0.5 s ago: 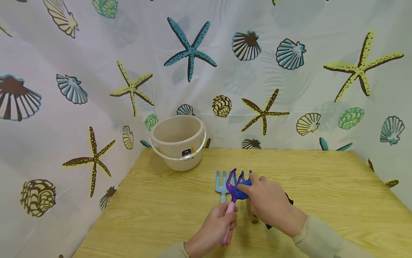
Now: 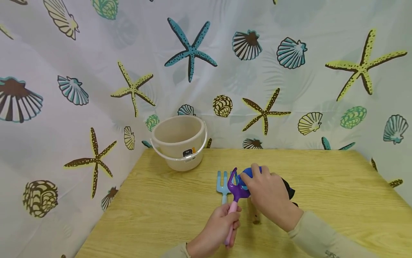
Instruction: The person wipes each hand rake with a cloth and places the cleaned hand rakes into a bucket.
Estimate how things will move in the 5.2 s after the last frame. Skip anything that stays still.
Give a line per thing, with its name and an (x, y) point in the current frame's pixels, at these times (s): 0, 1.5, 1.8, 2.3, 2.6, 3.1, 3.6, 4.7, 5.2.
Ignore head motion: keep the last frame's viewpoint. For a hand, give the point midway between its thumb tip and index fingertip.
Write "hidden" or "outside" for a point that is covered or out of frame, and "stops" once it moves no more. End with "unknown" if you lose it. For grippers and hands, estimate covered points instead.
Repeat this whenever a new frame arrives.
blue and black cloth: (247, 177) (237, 192) (235, 183) (243, 193) (251, 189) (255, 184) (244, 193) (243, 192) (239, 187)
right hand: (245, 181) (239, 192) (238, 187) (245, 194) (252, 189) (254, 184) (244, 194) (243, 193) (240, 190)

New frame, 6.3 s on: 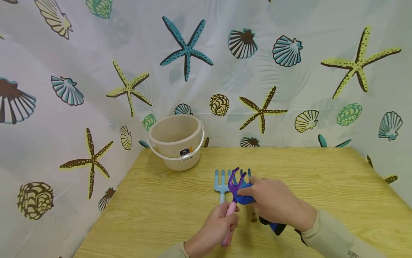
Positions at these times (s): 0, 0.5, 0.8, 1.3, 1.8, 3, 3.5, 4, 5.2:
blue and black cloth: (247, 196) (244, 197) (244, 195) (244, 195) (254, 187) (248, 194) (244, 188) (251, 175) (251, 189)
right hand: (246, 195) (245, 201) (245, 198) (245, 199) (254, 188) (246, 195) (245, 187) (246, 180) (250, 196)

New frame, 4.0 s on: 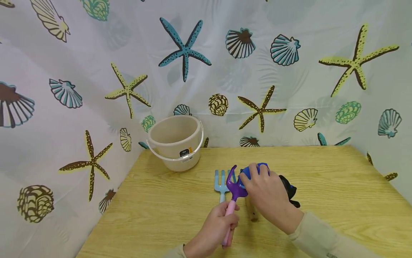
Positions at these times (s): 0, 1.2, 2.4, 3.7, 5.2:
purple hand rake with pink handle: (232, 204) (236, 208) (241, 213) (232, 206) (239, 211)
blue and black cloth: (250, 174) (251, 189) (244, 188) (249, 193) (238, 185)
left hand: (240, 210) (242, 212) (247, 217) (239, 210) (245, 216)
right hand: (246, 179) (250, 195) (243, 195) (248, 196) (236, 186)

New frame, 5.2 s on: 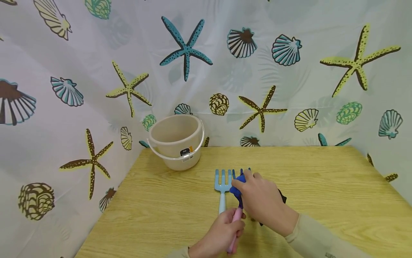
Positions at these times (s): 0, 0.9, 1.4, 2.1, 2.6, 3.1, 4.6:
purple hand rake with pink handle: (239, 211) (232, 205) (229, 204) (230, 203) (231, 202) (231, 202) (236, 206)
blue and black cloth: (239, 184) (239, 190) (237, 192) (246, 190) (245, 190) (253, 179) (241, 180)
left hand: (245, 215) (239, 210) (236, 206) (238, 206) (238, 206) (239, 207) (242, 210)
right hand: (237, 185) (239, 189) (236, 192) (245, 189) (243, 192) (252, 178) (242, 184)

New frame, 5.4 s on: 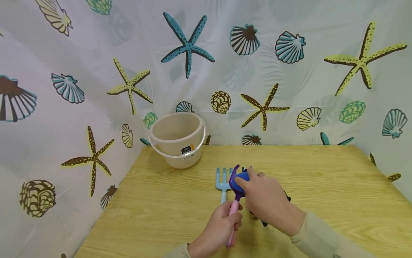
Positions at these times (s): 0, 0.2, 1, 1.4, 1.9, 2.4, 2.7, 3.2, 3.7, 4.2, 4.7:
purple hand rake with pink handle: (236, 204) (239, 205) (238, 206) (232, 199) (235, 203) (237, 202) (239, 205) (238, 203) (229, 194) stops
blue and black cloth: (241, 181) (246, 185) (240, 187) (248, 189) (258, 183) (246, 192) (245, 185) (246, 175) (260, 173) (251, 176) (239, 187)
left hand: (243, 208) (245, 210) (245, 211) (239, 203) (242, 208) (242, 202) (244, 206) (242, 205) (235, 196) stops
right hand: (242, 184) (245, 187) (239, 189) (245, 191) (256, 184) (244, 194) (244, 183) (244, 175) (251, 168) (244, 176) (238, 188)

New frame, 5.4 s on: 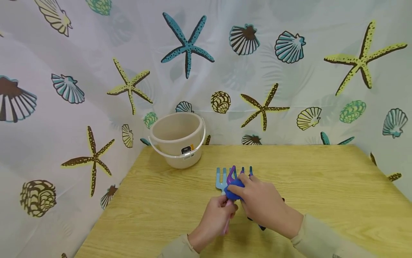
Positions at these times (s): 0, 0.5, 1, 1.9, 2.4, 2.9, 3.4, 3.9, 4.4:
blue and black cloth: (236, 189) (244, 170) (236, 181) (243, 184) (251, 176) (254, 177) (255, 178) (256, 177) (242, 192)
right hand: (234, 189) (243, 169) (236, 182) (242, 184) (249, 176) (250, 176) (253, 177) (253, 176) (242, 195)

